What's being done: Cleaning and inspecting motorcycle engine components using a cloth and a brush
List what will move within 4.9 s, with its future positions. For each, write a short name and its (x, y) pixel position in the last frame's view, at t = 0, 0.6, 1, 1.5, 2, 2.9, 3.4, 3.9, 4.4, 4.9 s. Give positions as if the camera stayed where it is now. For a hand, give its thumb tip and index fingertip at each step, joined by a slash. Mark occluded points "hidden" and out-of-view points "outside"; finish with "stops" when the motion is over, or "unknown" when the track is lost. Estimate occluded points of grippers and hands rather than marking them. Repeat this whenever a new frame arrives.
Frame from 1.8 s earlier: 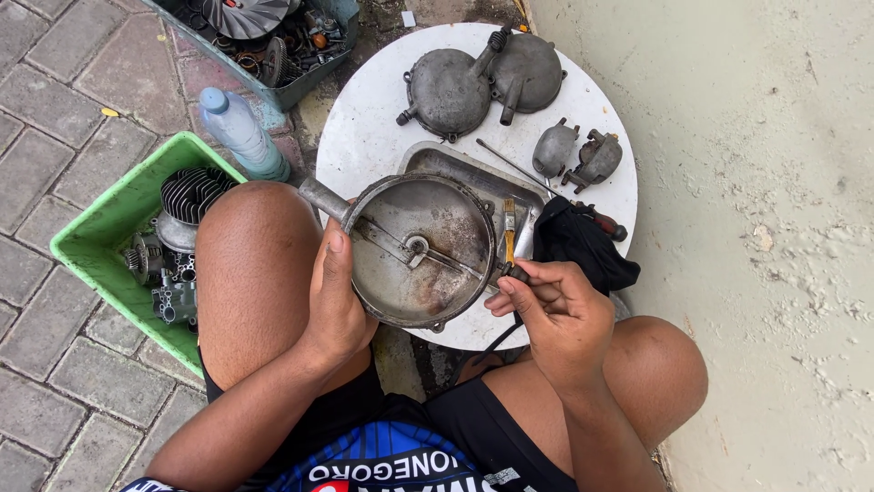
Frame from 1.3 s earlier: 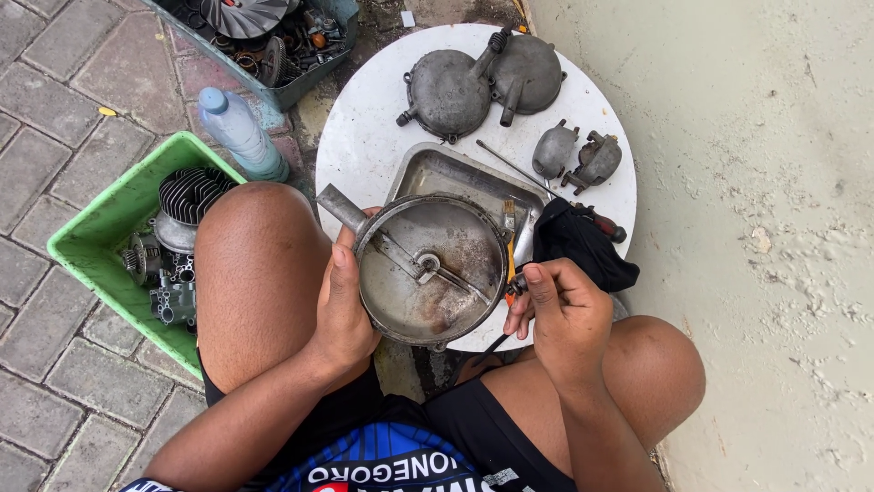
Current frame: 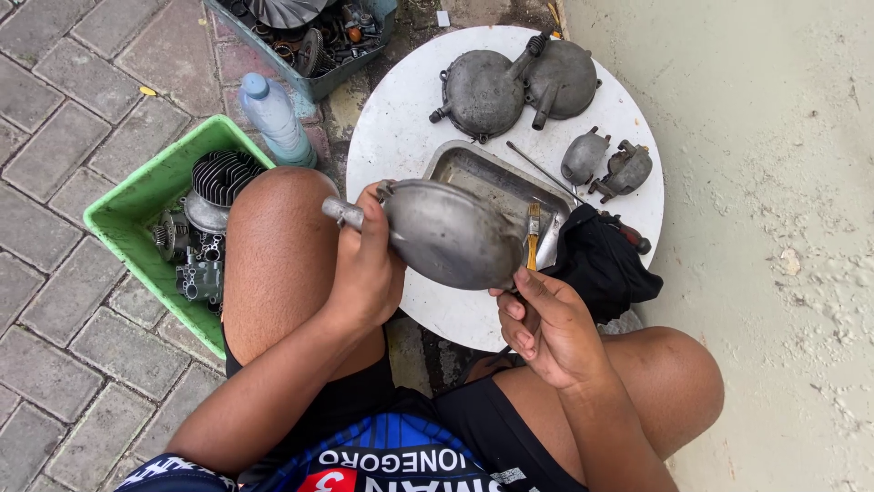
small black threaded fitting: hidden (555, 286) (550, 294) (537, 285) (523, 274) stops
left hand: (363, 200)/(396, 191) (391, 195)/(445, 208) (400, 201)/(442, 210) (402, 200)/(445, 210) (398, 191)/(432, 211) (389, 187)/(421, 207) (389, 183)/(414, 204) (389, 180)/(417, 203) (383, 182)/(414, 204) (385, 190)/(419, 197)
right hand: (519, 271)/(497, 290) (565, 295)/(565, 259) (550, 306)/(561, 291) (533, 295)/(545, 278) (529, 286)/(533, 263) (532, 280)/(539, 261) (537, 271)/(527, 276) (531, 277)/(517, 286) (522, 298)/(540, 246) (548, 273)/(528, 297)

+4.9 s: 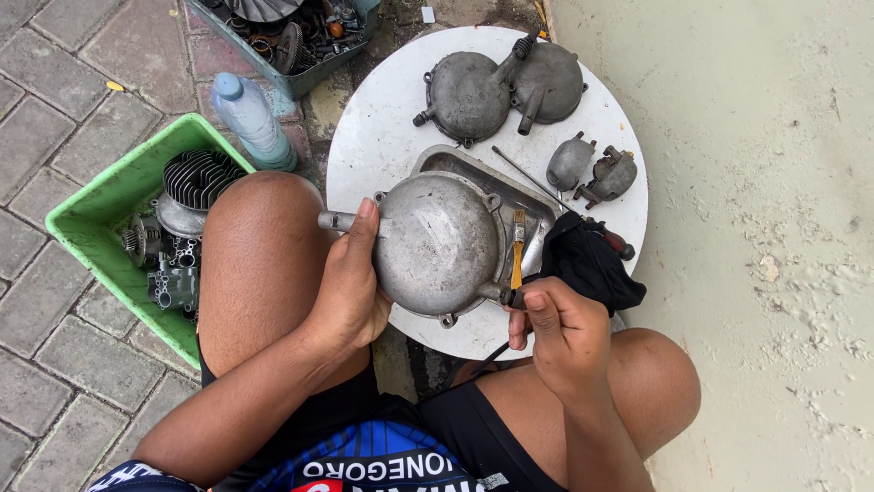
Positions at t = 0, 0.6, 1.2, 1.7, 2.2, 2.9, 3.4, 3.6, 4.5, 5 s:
round silver engine cover: (436, 243) (432, 242) (438, 243) (434, 243) (436, 251) (443, 258) (459, 274) (461, 270) (487, 261) (329, 217)
left hand: (367, 203)/(403, 208) (363, 201)/(398, 204) (371, 195)/(401, 215) (365, 193)/(397, 213) (367, 197)/(398, 218) (376, 200)/(407, 220) (408, 218)/(425, 235) (403, 220)/(419, 233) (420, 236)/(442, 219) (263, 254)/(248, 179)
right hand: (534, 292)/(514, 314) (540, 319)/(517, 284) (529, 315)/(510, 272) (505, 300)/(507, 284) (498, 332)/(521, 281) (517, 309)/(504, 328) (531, 333)/(515, 335) (548, 304)/(514, 335) (563, 266)/(538, 260) (426, 166)/(410, 166)

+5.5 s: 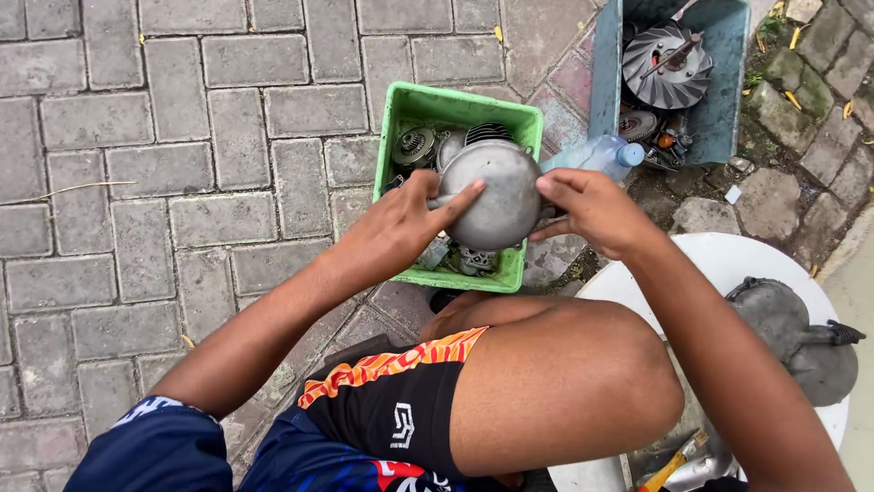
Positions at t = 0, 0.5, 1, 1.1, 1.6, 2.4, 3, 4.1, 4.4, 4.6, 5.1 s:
round silver engine cover: (490, 195) (420, 206) (440, 210) (446, 214) (572, 241) stops
left hand: (437, 222)/(480, 183) (385, 246)/(400, 200) (425, 237)/(418, 202) (429, 241)/(423, 207) (555, 173)/(562, 149) (811, 372)/(802, 351) (846, 419)/outside outside (849, 480)/outside (826, 474)/outside (800, 451)/(840, 434)
right hand: (540, 181)/(526, 188) (442, 195)/(440, 175) (506, 195)/(506, 177) (576, 194)/(568, 186) outside/(863, 315) (797, 357)/(831, 368) (841, 414)/outside outside outside/(855, 450) outside/(818, 436) (817, 480)/(789, 434)

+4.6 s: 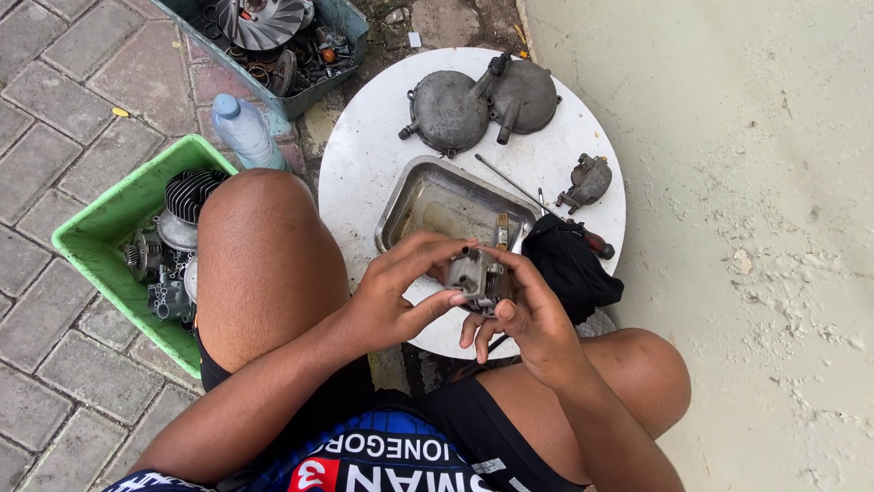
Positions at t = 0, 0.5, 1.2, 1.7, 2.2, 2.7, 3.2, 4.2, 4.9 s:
small grey rocker housing: (478, 279) (483, 276) (476, 270) (475, 262) (485, 266) (476, 289) (459, 296) (474, 277) (432, 298)
left hand: (465, 292)/(471, 242) (452, 286)/(455, 253) (464, 298)/(458, 275) (452, 274)/(455, 270) (443, 262)/(446, 248) (467, 302)/(461, 248) (434, 275)/(438, 258) (428, 290)/(433, 287) (427, 282)/(452, 260)
right hand: (501, 305)/(481, 252) (498, 286)/(480, 262) (480, 276)/(478, 263) (478, 269)/(482, 252) (505, 261)/(485, 250) (518, 262)/(465, 301) (486, 279)/(460, 281) (472, 294)/(494, 239) (444, 319)/(447, 285)

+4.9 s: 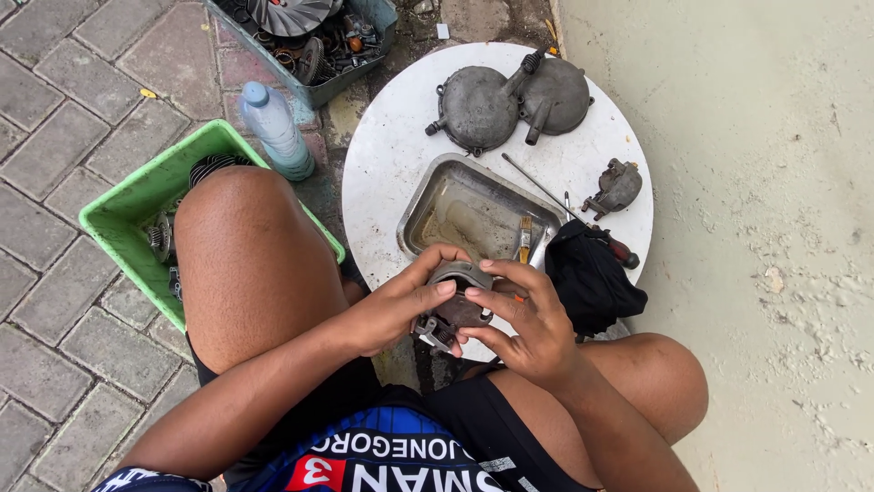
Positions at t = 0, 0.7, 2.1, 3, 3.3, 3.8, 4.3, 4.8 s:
small grey rocker housing: (455, 302) (451, 305) (453, 298) (280, 250) (239, 238) (242, 247) (245, 234) (296, 237)
plastic bottle with blue cap: (276, 131) (276, 131) (276, 131) (276, 131) (278, 116) (287, 124) (293, 46) (483, 259)
left hand: (449, 285)/(475, 262) (436, 253)/(457, 263) (440, 267)/(482, 252) (222, 205)/(311, 207) (175, 190)/(246, 190) (191, 208)/(254, 197) (191, 194)/(257, 181) (246, 194)/(308, 191)
right hand: (465, 323)/(470, 289) (471, 322)/(485, 316) (473, 326)/(469, 318) (287, 145)/(324, 92) (242, 145)/(322, 132) (273, 136)/(304, 124) (277, 54)/(308, 45) (479, 268)/(476, 237)

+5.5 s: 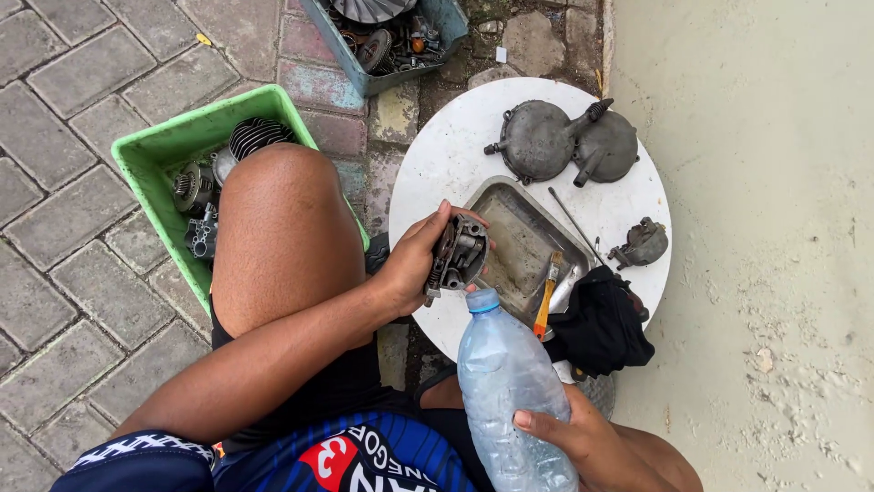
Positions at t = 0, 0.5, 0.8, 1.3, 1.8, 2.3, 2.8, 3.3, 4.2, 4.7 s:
small grey rocker housing: (459, 254) (466, 249) (464, 239) (451, 248) (439, 237) (420, 214) (398, 194) (341, 184) (351, 182) (369, 186)
plastic bottle with blue cap: (513, 403) (514, 406) (511, 409) (503, 404) (490, 385) (481, 371) (492, 339) (417, 33) (346, 82) (339, 91)
left hand: (448, 202)/(485, 226) (455, 201)/(488, 217) (472, 223)/(475, 205) (449, 268)/(461, 220) (434, 255)/(446, 211) (411, 203)/(423, 201) (379, 178)/(394, 158) (315, 171)/(332, 169) (326, 164)/(356, 169) (344, 167)/(374, 171)
right hand: (516, 417)/(512, 391) (525, 419)/(514, 386) (525, 429)/(519, 394) (518, 422)/(512, 385) (499, 387)/(488, 371) (489, 371)/(480, 365) (498, 351)/(493, 309) (400, 56)/(440, 23) (321, 68)/(370, 59) (338, 92)/(371, 60)

